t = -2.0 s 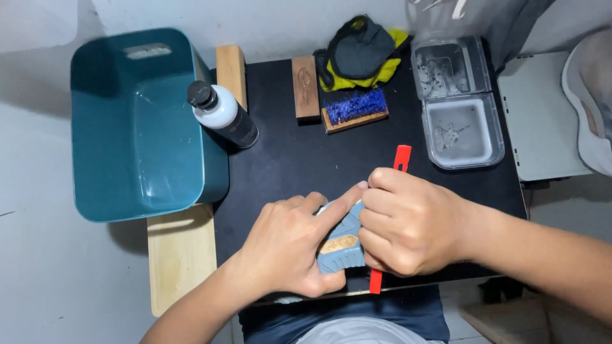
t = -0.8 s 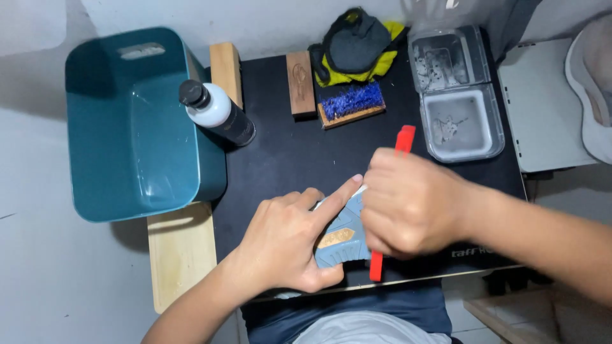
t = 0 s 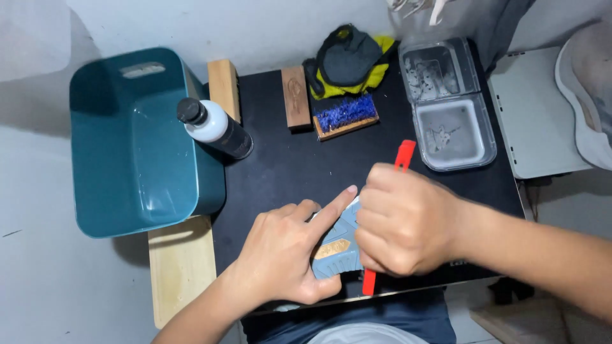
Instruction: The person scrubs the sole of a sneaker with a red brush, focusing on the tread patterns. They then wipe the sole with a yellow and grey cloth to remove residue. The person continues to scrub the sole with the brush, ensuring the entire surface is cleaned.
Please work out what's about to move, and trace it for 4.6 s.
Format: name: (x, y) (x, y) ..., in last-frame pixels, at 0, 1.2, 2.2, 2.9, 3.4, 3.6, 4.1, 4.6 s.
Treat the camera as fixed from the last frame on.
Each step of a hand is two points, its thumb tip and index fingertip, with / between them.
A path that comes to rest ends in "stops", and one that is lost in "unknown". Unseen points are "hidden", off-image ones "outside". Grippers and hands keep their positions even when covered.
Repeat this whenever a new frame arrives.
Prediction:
sneaker with blue-grey and orange sole: (333, 249) (346, 250) (353, 239) (382, 256) (339, 263) (331, 250) (327, 243) (327, 242)
red long-handled brush: (386, 219) (497, 140) (495, 149) (510, 158) (480, 179) (452, 201) (457, 171) (465, 172)
left hand: (335, 274)/(351, 189) (348, 274)/(356, 195) (347, 261)/(352, 191) (382, 302)/(368, 238) (324, 292)/(351, 219) (337, 275)/(348, 204) (334, 265)/(342, 199) (333, 268)/(341, 199)
right hand: (353, 240)/(392, 239) (475, 122)/(509, 160) (496, 119)/(506, 157) (511, 128)/(522, 165) (466, 157)/(492, 182) (435, 188)/(456, 204) (438, 159)/(463, 183) (450, 157)/(471, 184)

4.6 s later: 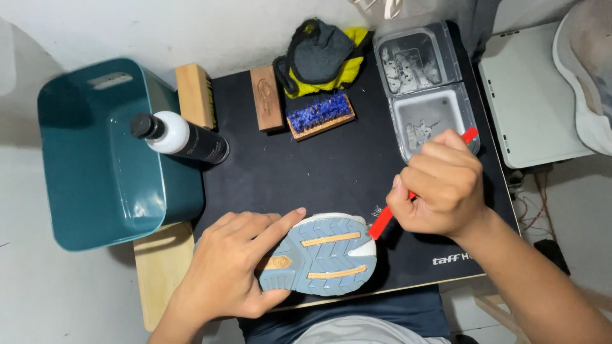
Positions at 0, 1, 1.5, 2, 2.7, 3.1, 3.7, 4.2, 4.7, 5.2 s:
sneaker with blue-grey and orange sole: (287, 258) (287, 258) (286, 260) (284, 262) (281, 269) (277, 289) (279, 278) (270, 271) (270, 259) (282, 255)
red long-handled brush: (421, 184) (417, 189) (403, 185) (366, 191) (398, 193) (406, 232) (450, 239) (448, 254) (391, 246) (391, 246)
yellow and grey cloth: (322, 58) (322, 58) (322, 58) (322, 58) (322, 58) (322, 58) (322, 58) (322, 58) (320, 60) (328, 89)
left hand: (294, 283)/(301, 213) (294, 285)/(301, 213) (297, 286)/(303, 216) (296, 289)/(300, 217) (294, 297)/(294, 226) (297, 312)/(253, 244) (293, 298)/(227, 268) (287, 293)/(221, 264) (305, 280)/(234, 228) (312, 282)/(256, 219)
right hand: (406, 168)/(427, 197) (396, 170)/(419, 196) (381, 167)/(407, 192) (354, 179)/(380, 201) (398, 165)/(425, 198) (402, 187)/(427, 221) (432, 168)/(456, 204) (420, 218)/(418, 214) (311, 70)/(349, 43) (332, 98)/(362, 112)

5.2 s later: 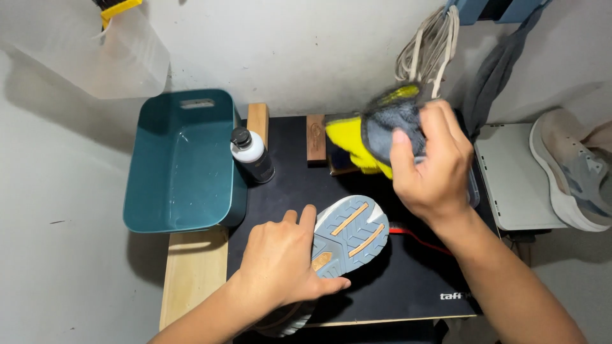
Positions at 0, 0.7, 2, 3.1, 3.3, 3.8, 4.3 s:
sneaker with blue-grey and orange sole: (323, 258) (334, 268) (325, 260) (337, 268) stops
yellow and grey cloth: (382, 132) (347, 209) (375, 280) (359, 203) (391, 186) (355, 205) (434, 217)
left hand: (347, 285)/(305, 225) (352, 275)/(314, 219) (358, 277)/(311, 214) (356, 281)/(321, 211) (356, 282)/(321, 214) (355, 280)/(322, 210) (360, 281)/(324, 212)
right hand: (405, 131)/(421, 143) (358, 189)/(359, 174) (394, 296)/(390, 274) (360, 189)/(352, 176) (396, 161)/(389, 158) (347, 188)/(357, 191) (473, 197)/(443, 190)

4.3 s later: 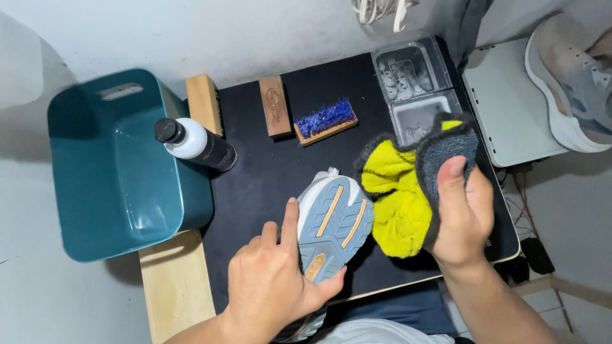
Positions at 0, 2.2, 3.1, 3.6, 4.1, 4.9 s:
sneaker with blue-grey and orange sole: (317, 261) (289, 287) (289, 280) (283, 291) (294, 286) (286, 284)
yellow and grey cloth: (416, 186) (465, 244) (417, 244) (400, 251) (417, 250) (373, 126)
left hand: (342, 270)/(290, 200) (229, 330)/(210, 276) (186, 303)/(210, 274) (247, 309)/(224, 274) (320, 313)/(292, 250) (315, 313)/(289, 253)
right hand: (458, 162)/(422, 155) (476, 243)/(475, 206) (414, 237)/(404, 229) (389, 252)/(384, 237) (413, 244)/(416, 225) (358, 133)/(353, 106)

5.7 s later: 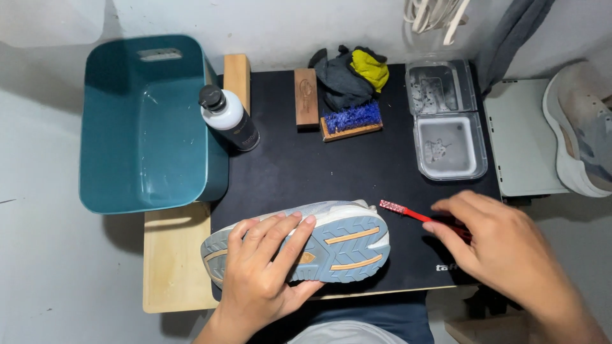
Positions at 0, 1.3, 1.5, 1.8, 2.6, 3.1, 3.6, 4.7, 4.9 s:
sneaker with blue-grey and orange sole: (302, 248) (315, 251) (316, 250) (317, 251) (315, 251) (316, 251) (311, 260) (294, 266) (295, 265)
red long-handled brush: (425, 219) (489, 172) (489, 172) (489, 178) (484, 179) (484, 180) (479, 182) (415, 199) (412, 213)
left hand: (328, 270)/(309, 222) (337, 274)/(317, 221) (339, 274)/(317, 220) (338, 272)/(317, 221) (337, 273)/(317, 222) (337, 274)/(317, 222) (302, 280)/(313, 233) (323, 289)/(308, 239) (322, 288)/(311, 242)
right hand: (428, 226)/(435, 211) (503, 177)/(495, 183) (502, 178)/(497, 180) (501, 182)/(499, 184) (492, 185)/(496, 186) (490, 185)/(496, 187) (488, 187)/(493, 185) (388, 186)/(422, 210) (389, 194)/(421, 219)

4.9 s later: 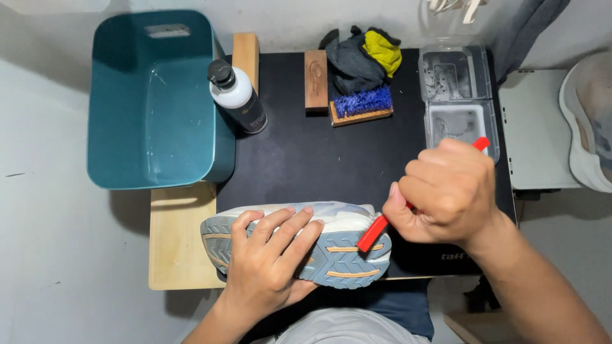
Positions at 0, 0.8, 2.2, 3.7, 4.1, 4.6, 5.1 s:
red long-handled brush: (422, 196) (404, 211) (430, 172) (407, 194) (392, 212) (399, 217) (443, 183)
left hand: (328, 269)/(317, 224) (333, 270)/(317, 220) (336, 272)/(318, 219) (313, 292)/(312, 241) (313, 290)/(310, 234) (323, 264)/(308, 225) (330, 260)/(311, 220)
right hand: (398, 176)/(431, 202) (380, 189)/(413, 213) (404, 159)/(433, 185) (359, 196)/(402, 223) (346, 207)/(388, 230) (364, 209)/(398, 229) (407, 173)/(439, 202)

